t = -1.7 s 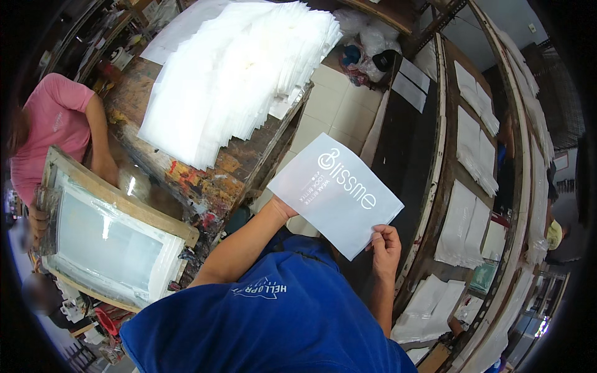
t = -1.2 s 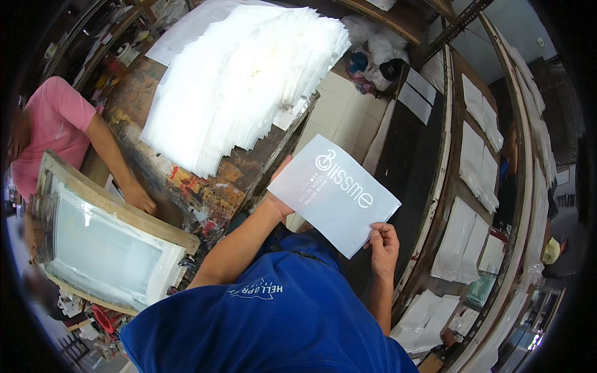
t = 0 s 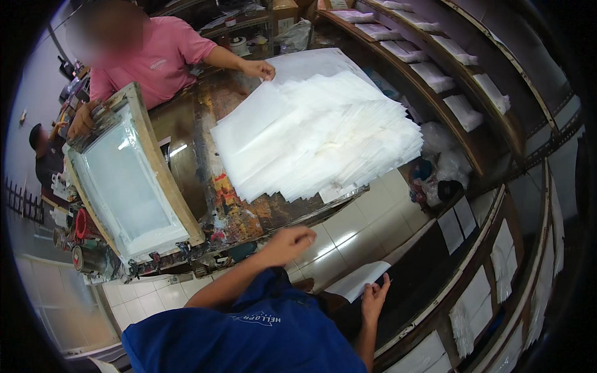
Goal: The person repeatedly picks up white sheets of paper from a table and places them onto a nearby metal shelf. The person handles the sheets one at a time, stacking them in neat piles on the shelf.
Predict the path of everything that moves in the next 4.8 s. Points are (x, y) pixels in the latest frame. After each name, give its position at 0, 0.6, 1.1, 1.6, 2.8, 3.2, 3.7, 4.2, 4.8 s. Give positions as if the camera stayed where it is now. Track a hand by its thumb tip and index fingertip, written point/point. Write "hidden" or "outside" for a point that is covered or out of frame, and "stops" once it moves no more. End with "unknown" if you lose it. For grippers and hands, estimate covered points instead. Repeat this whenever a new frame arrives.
white printed sheet: (359, 282) (355, 287) (383, 289) outside outside outside hidden hidden hidden
white printed sheet: hidden (317, 104) (324, 76) (380, 128) (352, 296) (360, 316) outside outside outside
left hand: (311, 238)/(314, 236) (343, 94)/(340, 84) (324, 75)/(332, 70) (384, 151)/(388, 148) (349, 301)/(355, 303) (339, 326)/(349, 330) outside (335, 349)/(350, 352) (341, 329)/(354, 327)
right hand: (368, 286)/(380, 276) (360, 301)/(361, 299) (367, 304)/(370, 301) outside outside outside outside outside outside

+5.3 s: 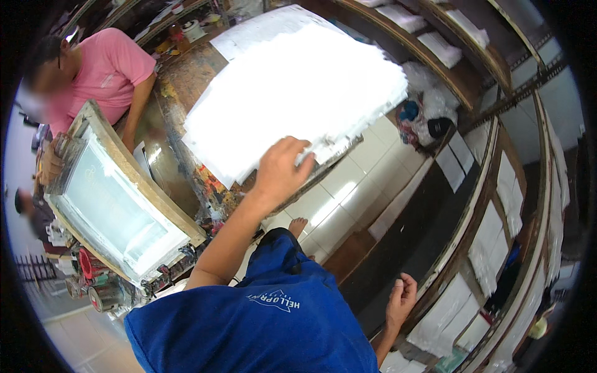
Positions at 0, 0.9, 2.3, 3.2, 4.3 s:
white printed sheet: hidden (278, 56) (470, 307) (465, 314) (465, 314)
left hand: (311, 156)/(308, 147) (274, 52)/(279, 43) (372, 248)/(392, 241) (371, 239)/(384, 228) (252, 65)/(247, 57)
right hand: (399, 283)/(401, 277) (378, 250)/(381, 244) (455, 354)/(455, 353) (442, 354)/(440, 355) (429, 201)/(431, 194)

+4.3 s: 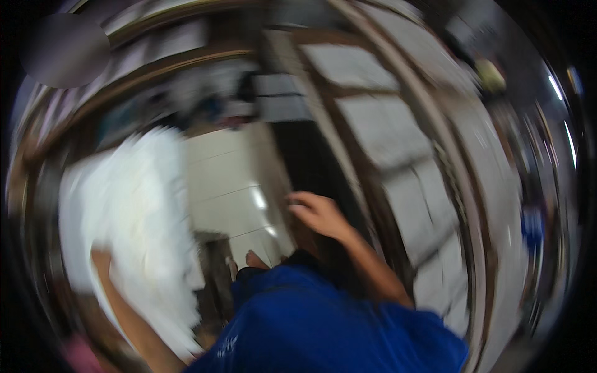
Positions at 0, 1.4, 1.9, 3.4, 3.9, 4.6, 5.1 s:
white printed sheet: (104, 241) (409, 217) (413, 221) hidden hidden (373, 122) (373, 122)
white printed sheet: hidden hidden hidden hidden (106, 244) (118, 162) (263, 142)
left hand: (105, 250)/(96, 248) (278, 242)/(278, 230) (282, 245)/(281, 234) (141, 261)/(136, 260) (99, 227)/(99, 236) (130, 181)/(126, 171) (253, 175)/(251, 157)
right hand: (296, 208)/(291, 196) (435, 244)/(430, 252) (438, 250)/(443, 246) (246, 197)/(245, 191) (256, 176)/(255, 171) (204, 163)/(202, 149) (267, 140)/(262, 136)

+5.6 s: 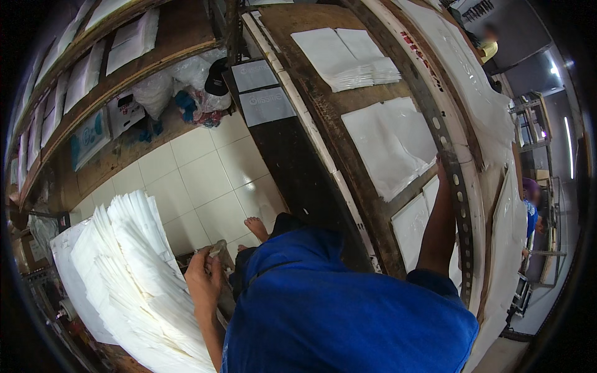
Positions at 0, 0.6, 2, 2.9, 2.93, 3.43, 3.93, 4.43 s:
white printed sheet: hidden hidden hidden (121, 315) (119, 317) (112, 326) (136, 289) (144, 270)
left hand: (215, 258)/(208, 248) (229, 250)/(221, 239) (151, 355)/(146, 359) (113, 316)/(115, 317) (113, 316)/(114, 317) (161, 304)/(152, 301) (139, 275)/(136, 251) (132, 271)/(132, 238)
right hand: (440, 148)/(442, 145) (435, 152)/(435, 151) (196, 193)/(195, 190) (219, 199)/(219, 196) (212, 202)/(211, 199) (141, 288)/(137, 286) (181, 215)/(179, 216) (221, 199)/(219, 202)

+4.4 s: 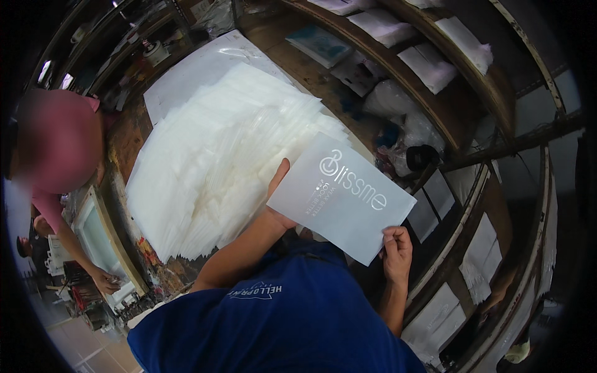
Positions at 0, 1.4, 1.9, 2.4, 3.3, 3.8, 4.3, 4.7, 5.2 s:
white printed sheet: (340, 198) (438, 264) (425, 320) hidden hidden (427, 316) stops
white printed sheet: hidden hidden hidden hidden (214, 113) (296, 137) (398, 175) (498, 230) (493, 266)
left hand: (288, 159)/(326, 157) (309, 188)/(321, 185) (313, 188)/(324, 187) (276, 178)/(280, 168) (205, 101)/(206, 101) (263, 112)/(275, 102) (381, 214)/(402, 210) (358, 203)/(370, 190) (356, 192)/(363, 183)
right hand: (388, 235)/(385, 233) (444, 296)/(446, 292) (416, 342)/(414, 345) (450, 309)/(458, 311) (391, 223)/(395, 217) (350, 152)/(346, 149) (411, 186)/(409, 184) (492, 273)/(493, 272) (477, 302)/(475, 303)

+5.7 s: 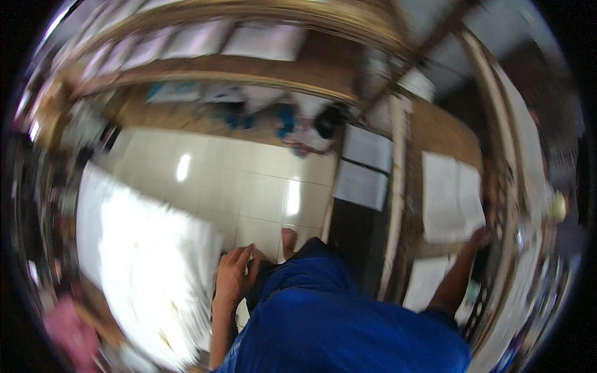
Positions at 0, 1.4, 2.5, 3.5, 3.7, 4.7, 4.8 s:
white printed sheet: hidden (144, 188) (438, 202) (444, 200) (444, 200) hidden hidden
left hand: (256, 262)/(253, 248) (167, 215)/(165, 205) (437, 289)/(524, 313) (283, 188)/(299, 190) (219, 210)/(214, 199) (154, 236)/(138, 241) (155, 239)/(141, 246)
right hand: (480, 219)/(482, 224) (212, 202)/(212, 190) (456, 224)/(459, 224) (409, 170)/(407, 170) (310, 171)/(309, 169) (266, 146)/(270, 143) (248, 148)/(253, 144)

